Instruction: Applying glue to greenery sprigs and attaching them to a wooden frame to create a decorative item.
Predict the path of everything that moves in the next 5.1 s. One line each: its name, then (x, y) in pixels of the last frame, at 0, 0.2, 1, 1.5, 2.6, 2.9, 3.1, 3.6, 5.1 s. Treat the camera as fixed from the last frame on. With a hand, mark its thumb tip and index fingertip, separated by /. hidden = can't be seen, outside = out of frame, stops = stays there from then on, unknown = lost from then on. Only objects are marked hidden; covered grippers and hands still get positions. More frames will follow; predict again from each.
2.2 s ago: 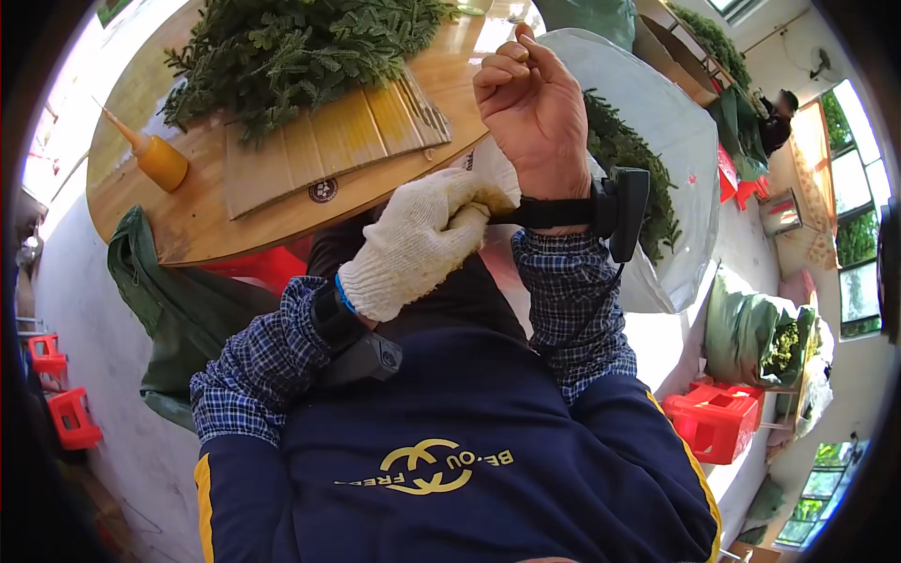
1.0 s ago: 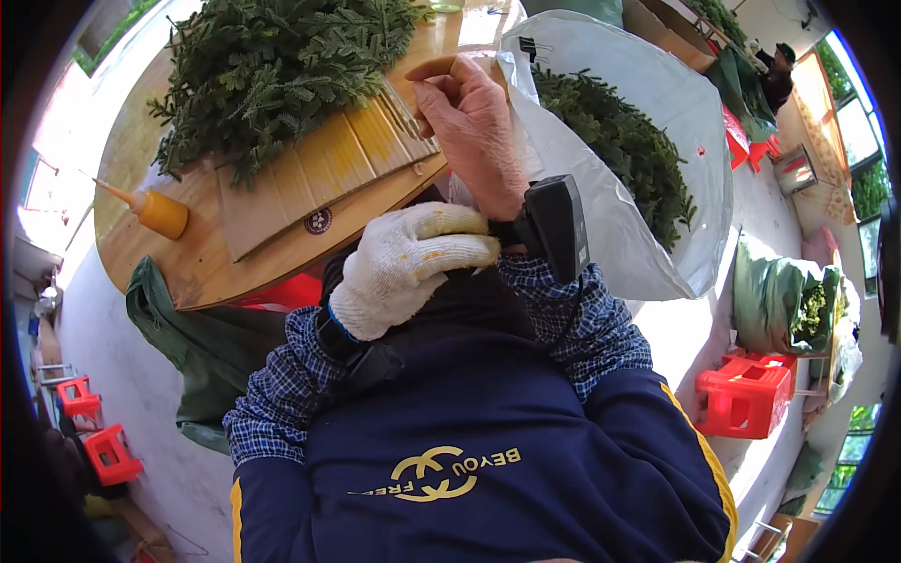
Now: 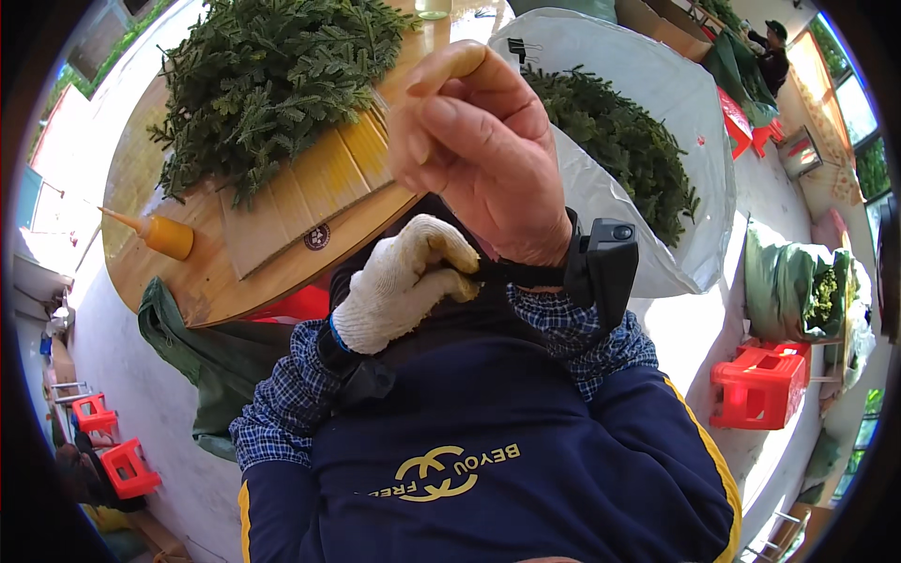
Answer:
left hand: (462, 287)/(472, 267) (458, 281)/(467, 260) (462, 319)/(470, 302) (444, 322)/(472, 306) (220, 243)/(216, 223) (187, 273)/(167, 266) (160, 239)/(129, 233) (156, 257)/(131, 252) (449, 310)/(468, 240)
right hand: (426, 109)/(405, 83) (343, 333)/(314, 310) (364, 467)/(345, 458) (354, 470)/(337, 461) (332, 163)/(336, 165) (327, 163)/(317, 167) (315, 163)/(305, 157) (330, 152)/(319, 154) (326, 244)/(328, 231)

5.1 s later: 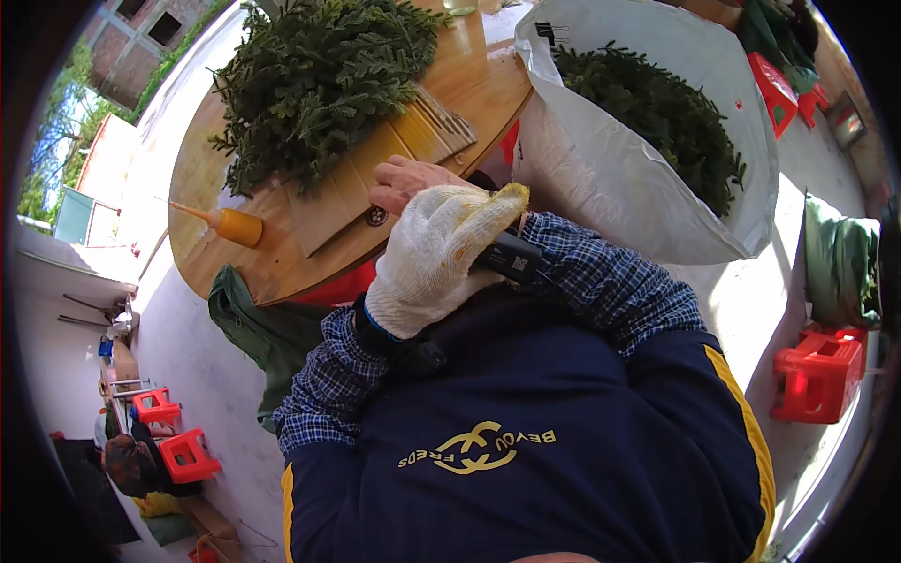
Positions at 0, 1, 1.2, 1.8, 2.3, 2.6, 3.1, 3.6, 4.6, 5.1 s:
left hand: (498, 274)/(508, 204) (522, 258)/(537, 166) (545, 251)/(556, 151) (342, 199)/(329, 165) (480, 230)/(491, 209) (490, 215)/(492, 168) (508, 240)/(510, 200) (509, 236)/(512, 193) (506, 229)/(504, 208) (504, 241)/(508, 217)
right hand: (386, 223)/(387, 211) (356, 202)/(362, 193) (359, 186)/(363, 179) (456, 178)/(435, 167) (450, 54)/(431, 57) (431, 56)/(413, 60) (385, 84)/(366, 87) (375, 87)/(367, 74) (410, 86)/(406, 75) (431, 72)/(422, 66)

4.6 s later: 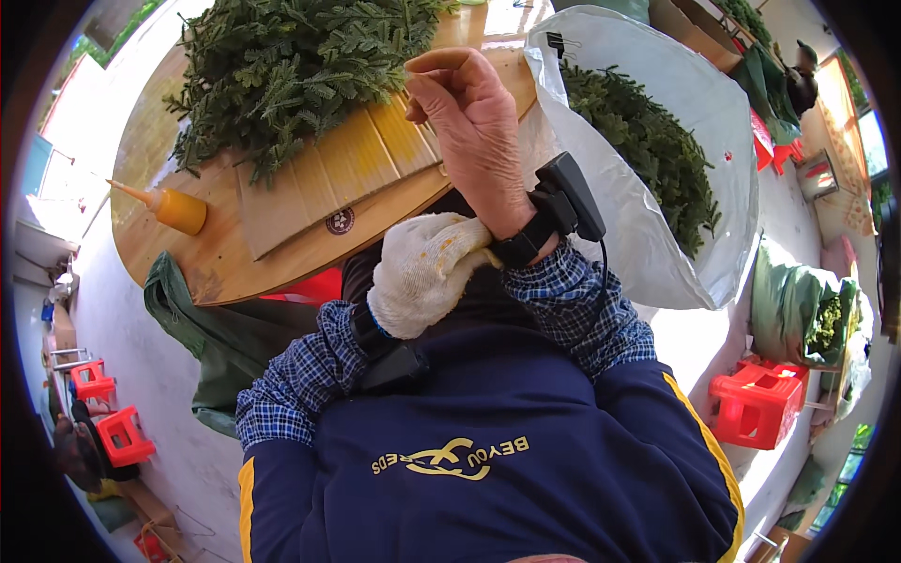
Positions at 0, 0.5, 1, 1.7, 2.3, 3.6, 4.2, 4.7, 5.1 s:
left hand: (487, 259)/(490, 237) (483, 271)/(494, 249) (369, 248)/(368, 217) (471, 269)/(520, 183) (499, 313)/(554, 243) (180, 249)/(177, 237) (180, 202)/(153, 207) (202, 195)/(160, 196) (181, 222)/(137, 224)
right hand: (414, 78)/(411, 63) (444, 67)/(432, 56) (417, 120)/(421, 108) (388, 160)/(386, 149) (363, 235)/(347, 219) (391, 192)/(393, 199) (390, 167)/(388, 179) (383, 186)/(384, 190) (385, 194)/(388, 195)

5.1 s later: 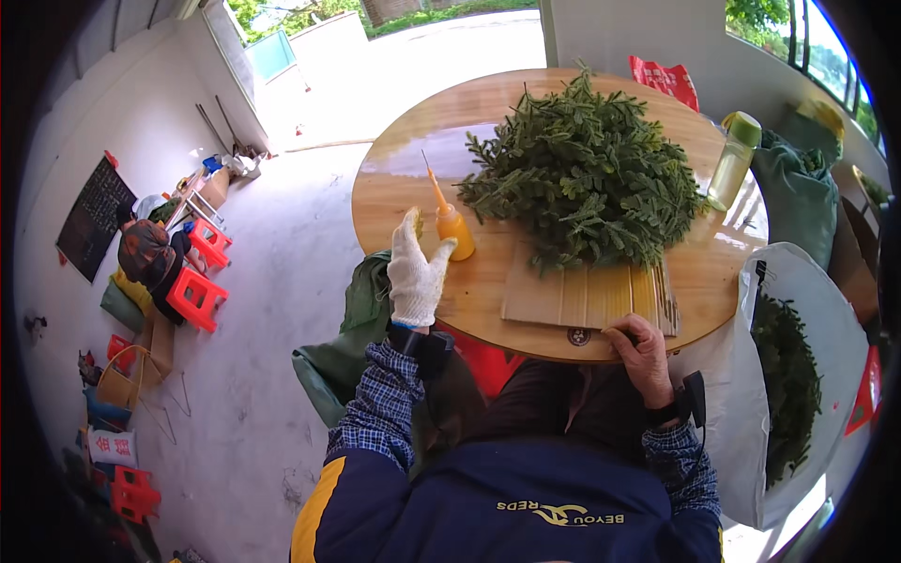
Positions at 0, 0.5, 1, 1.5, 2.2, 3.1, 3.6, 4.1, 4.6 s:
orange glue squeeze bottle: (452, 231) (452, 231) (446, 231) (551, 275) (637, 321) (643, 325) (628, 318) (609, 295) (426, 226)
left hand: (449, 243)/(413, 212) (451, 243)/(425, 214) (459, 232)/(435, 208) (560, 280)/(549, 237) (635, 334)/(628, 279) (642, 348)/(632, 288) (631, 343)/(622, 283) (615, 316)/(601, 260) (441, 221)/(417, 205)
right hand: (609, 333)/(610, 334) (597, 360)/(600, 354) (588, 361)/(591, 356) (631, 320)/(630, 289) (653, 343)/(636, 307) (668, 331)/(631, 306) (652, 329)/(617, 307) (660, 332)/(625, 315) (646, 317)/(634, 311)

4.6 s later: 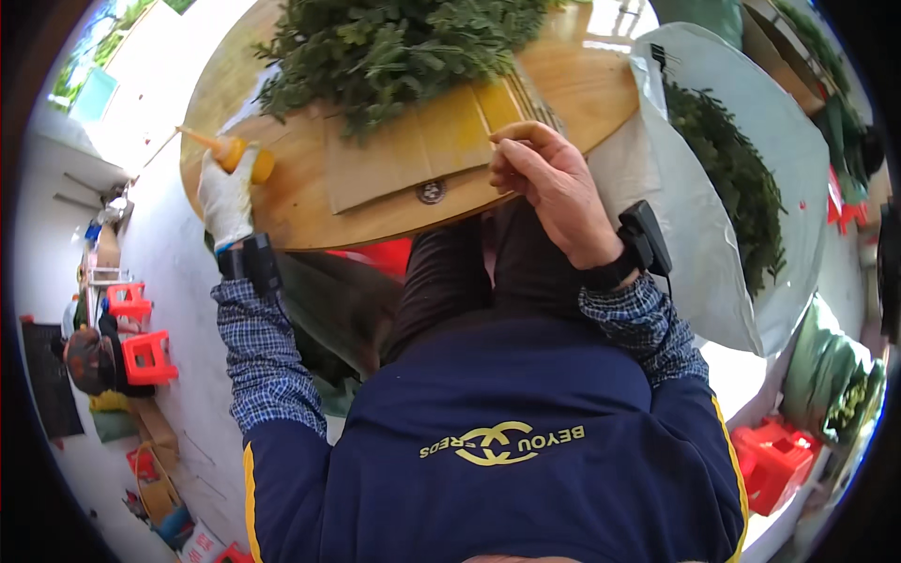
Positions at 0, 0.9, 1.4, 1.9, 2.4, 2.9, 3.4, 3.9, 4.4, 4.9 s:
left hand: (257, 142)/(231, 142) (495, 194)/(501, 173) (615, 210)/(625, 169) (622, 227)/(627, 203) (604, 242)/(588, 231) (588, 264)/(565, 257) (586, 312)/(564, 293) (614, 305)/(608, 284) (623, 276)/(619, 259) (609, 267)/(607, 249)
right hand: (517, 142)/(500, 139) (600, 15)/(570, 12) (754, 41)/(738, 23) (758, 51)/(742, 31) (734, 51)/(702, 31) (719, 53)/(677, 39) (636, 56)/(614, 44) (577, 58)/(568, 51) (650, 57)/(624, 47) (726, 66)/(701, 42)

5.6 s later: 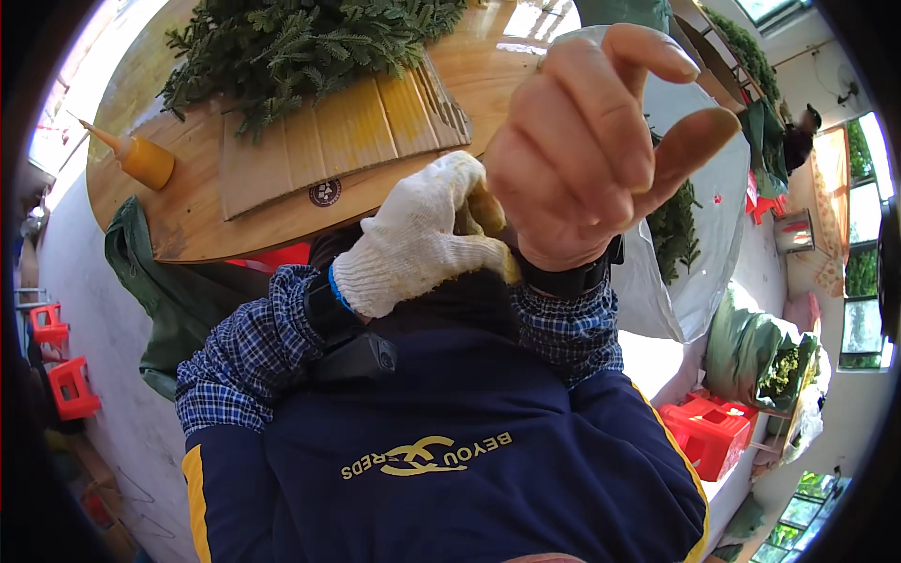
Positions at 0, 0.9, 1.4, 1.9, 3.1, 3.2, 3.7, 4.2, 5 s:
left hand: (499, 246)/(493, 224) (457, 337)/(496, 246) (478, 327)/(492, 270) (447, 249)/(453, 211) (237, 107)/(224, 98) (244, 111)/(230, 100) (274, 138)/(263, 123) (251, 163)/(246, 147) (145, 156)/(123, 149)
right hand: (705, 150)/(656, 72) (396, 280)/(383, 268) (380, 262)/(373, 246) (368, 292)/(363, 278) (273, 324)/(266, 271) (272, 324)/(267, 274) (273, 339)/(278, 281) (283, 355)/(276, 292) (326, 207)/(327, 215)

